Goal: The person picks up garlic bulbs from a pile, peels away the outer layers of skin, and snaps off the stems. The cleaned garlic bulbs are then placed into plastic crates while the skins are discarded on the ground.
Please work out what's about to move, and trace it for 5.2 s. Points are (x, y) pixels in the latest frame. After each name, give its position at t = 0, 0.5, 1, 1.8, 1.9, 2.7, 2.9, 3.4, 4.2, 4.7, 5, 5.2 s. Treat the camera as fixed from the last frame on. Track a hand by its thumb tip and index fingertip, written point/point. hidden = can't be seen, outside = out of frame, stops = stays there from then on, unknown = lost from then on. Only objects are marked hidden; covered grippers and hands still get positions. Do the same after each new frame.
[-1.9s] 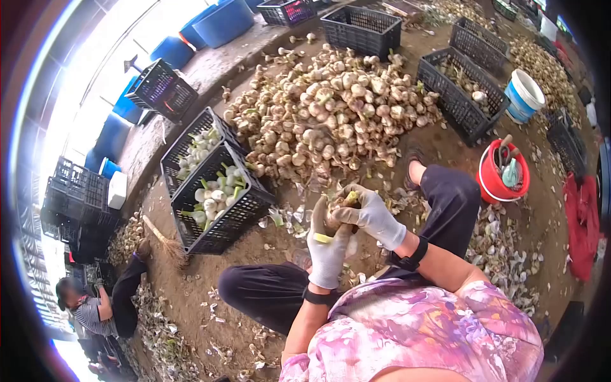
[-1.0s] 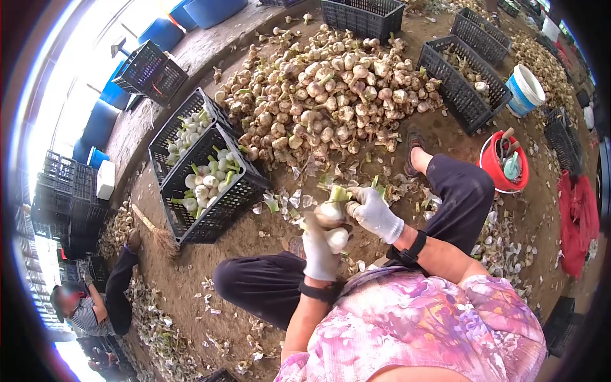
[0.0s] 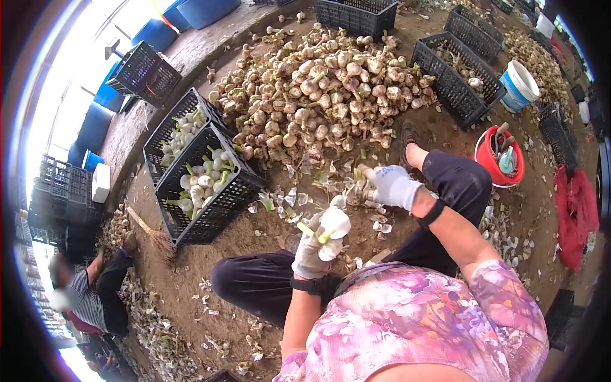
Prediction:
white garlic bulb with green stem: (329, 248) (335, 244) (338, 243) (324, 249) (320, 252) (320, 240) (319, 239) (307, 238) hidden hidden hidden hidden
garlic bulb with green stem: (335, 223) (328, 201) (329, 216) (320, 222) (316, 223) (306, 209) (304, 209) (300, 215) hidden hidden hidden hidden
garlic bulb with green stem: hidden hidden hidden hidden hidden hidden hidden hidden hidden (302, 120) (345, 155) (334, 176)
left hand: (322, 233)/(330, 212) (331, 226)/(315, 199) (315, 216)/(313, 202) (301, 218)/(327, 210) (295, 222)/(321, 207) (310, 223)/(298, 202) (308, 221)/(290, 203) (286, 220)/(299, 213) (273, 125)/(271, 121) (308, 114)/(299, 114) (337, 153)/(343, 149) (344, 176)/(333, 163)
right hand: (366, 190)/(366, 172) (334, 214)/(335, 198) (346, 225)/(344, 213) (347, 206)/(351, 196) (342, 211)/(342, 187) (318, 212)/(310, 198) (319, 212)/(312, 194) (346, 197)/(328, 188) (383, 82)/(376, 87) (380, 107)/(375, 108) (340, 159)/(348, 146) (329, 167)/(330, 165)

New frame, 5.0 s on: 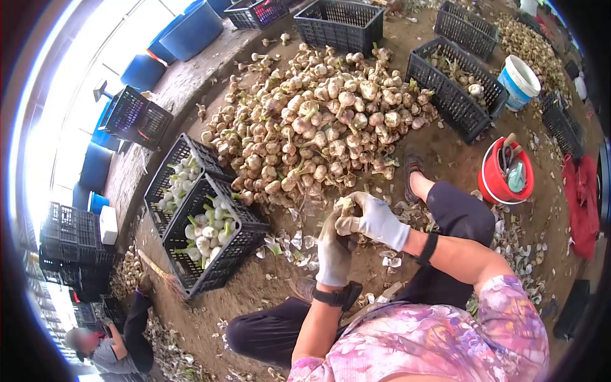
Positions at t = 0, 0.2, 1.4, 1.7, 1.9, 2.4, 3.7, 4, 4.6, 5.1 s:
garlic bulb with green stem: (344, 219) (333, 249) (328, 289) (331, 283) (313, 276) (335, 285) (330, 297) (327, 294) (323, 280) (321, 292)
left hand: (336, 219)/(342, 211) (343, 255)/(331, 235) (332, 295)/(322, 274) (344, 289)/(324, 278) (301, 287)/(316, 278) (335, 292)/(331, 284) (308, 289)/(326, 277) (307, 285)/(329, 277) (304, 284)/(321, 267) (299, 284)/(321, 276)
right hand: (339, 226)/(347, 206) (327, 241)/(329, 233) (341, 280)/(332, 273) (342, 266)/(332, 264) (345, 267)/(337, 258) (347, 284)/(339, 279) (334, 295)/(328, 282) (342, 294)/(332, 279) (343, 275)/(334, 267) (351, 286)/(341, 278)

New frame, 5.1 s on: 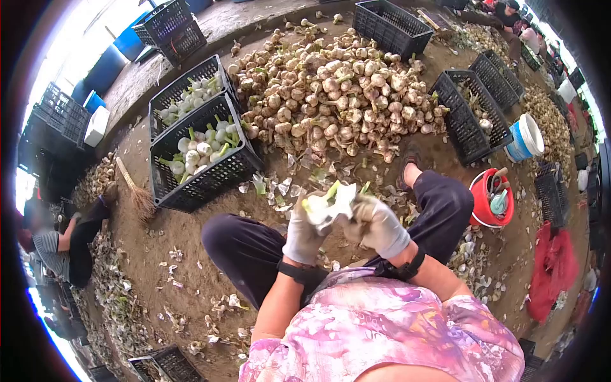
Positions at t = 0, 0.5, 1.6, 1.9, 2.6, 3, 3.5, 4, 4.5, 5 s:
garlic bulb with green stem: (318, 209) (319, 212) (326, 217) (331, 220) (331, 198) (332, 211) (327, 218) (285, 36) (253, 82) hidden
left hand: (297, 197)/(320, 197) (300, 204)/(321, 204) (308, 204)/(328, 200) (330, 223)/(341, 211) (313, 201)/(318, 192) (322, 221)/(316, 209) (291, 206)/(301, 206) (172, 133)/(174, 128) (226, 81)/(226, 88) (291, 133)/(293, 119)
right hand: (353, 206)/(345, 197) (342, 220)/(342, 194) (331, 211)/(325, 198) (328, 200)/(326, 194) (330, 216)/(333, 182) (338, 225)/(336, 193) (335, 251)/(324, 202) (307, 21)/(280, 24) (255, 82)/(249, 82) (319, 127)/(319, 125)

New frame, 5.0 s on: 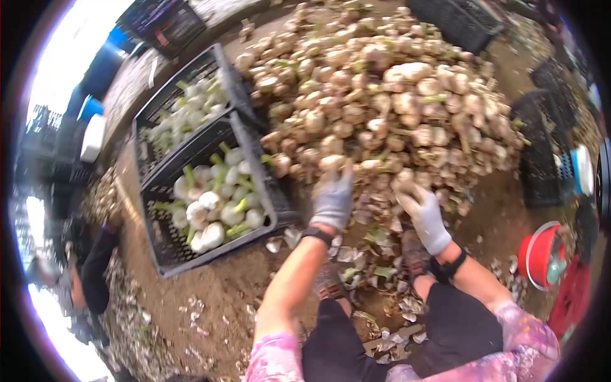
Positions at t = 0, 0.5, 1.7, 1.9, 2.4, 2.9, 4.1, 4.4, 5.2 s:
garlic bulb with thick green stem: hidden (338, 182) (347, 228) (350, 228) (348, 235) (328, 238) (363, 253) (353, 235) (191, 233)
left hand: (346, 185)/(349, 162) (340, 183)/(327, 174) (331, 214)/(355, 213) (353, 225)/(354, 211) (328, 220)/(359, 225) (314, 225)/(324, 215) (363, 233)/(367, 234) (340, 225)/(351, 224) (356, 244)/(344, 226)
right hand: (401, 195)/(397, 187) (366, 222)/(364, 188) (380, 206)/(366, 201) (367, 217)/(358, 215) (371, 229)/(360, 220) (349, 265)/(343, 259) (371, 229)/(370, 211) (366, 243)/(359, 227) (378, 163)/(381, 135)

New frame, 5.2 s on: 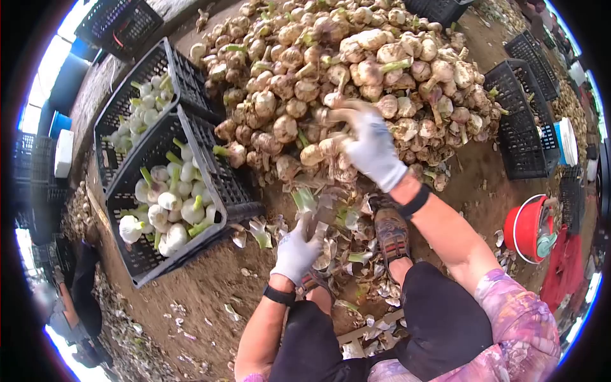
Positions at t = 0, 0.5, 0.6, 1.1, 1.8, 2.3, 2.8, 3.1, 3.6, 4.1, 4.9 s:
pink-tinged garlic bulb: (330, 147) (319, 179) (313, 202) (316, 220) (305, 221) (303, 217) (314, 217) (306, 218) (307, 218) (317, 221) (311, 220)
left hand: (321, 232)/(307, 214) (317, 212)/(289, 186) (322, 215)/(291, 185) (326, 226)/(310, 196) (284, 210)/(314, 206) (286, 205)/(309, 213) (310, 219)/(309, 200) (302, 222)/(296, 199) (317, 224)/(297, 199) (315, 227)/(310, 203) (292, 214)/(300, 196)
right hand: (334, 141)/(335, 109) (317, 176)/(309, 169) (314, 193)/(305, 194) (317, 203)/(315, 206) (325, 210)/(320, 204) (313, 215)/(305, 208) (336, 188)/(331, 185) (347, 225)/(335, 207) (322, 210)/(322, 198) (326, 179)/(329, 170) (317, 218)/(311, 203)

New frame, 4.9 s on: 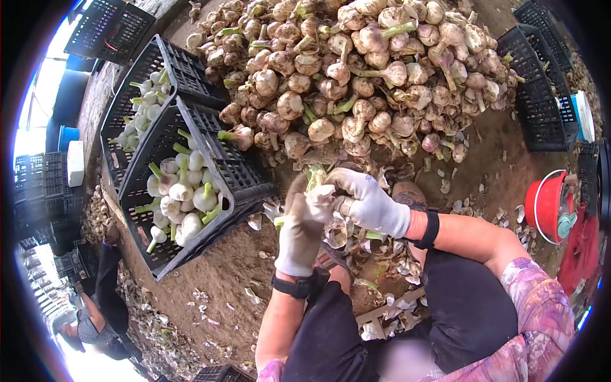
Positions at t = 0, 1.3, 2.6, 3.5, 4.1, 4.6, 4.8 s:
pink-tinged garlic bulb: (320, 201) (320, 228) (345, 229) (324, 230) (323, 230) (316, 231) (326, 231)
brown garlic bulb with stem: (364, 110) (328, 183) (340, 195) (319, 194) (320, 196) (315, 198) (309, 188)
left hand: (299, 195)/(307, 175) (312, 205)/(316, 176) (346, 198)/(333, 170) (296, 194)/(317, 171) (298, 199)/(318, 176) (282, 190)/(324, 189) (319, 202)/(315, 181)
right hand: (326, 198)/(319, 182) (336, 164)/(331, 159) (349, 170)/(339, 172) (345, 177)/(335, 171) (329, 180)/(331, 179) (331, 185)/(325, 184) (324, 180)/(321, 176)

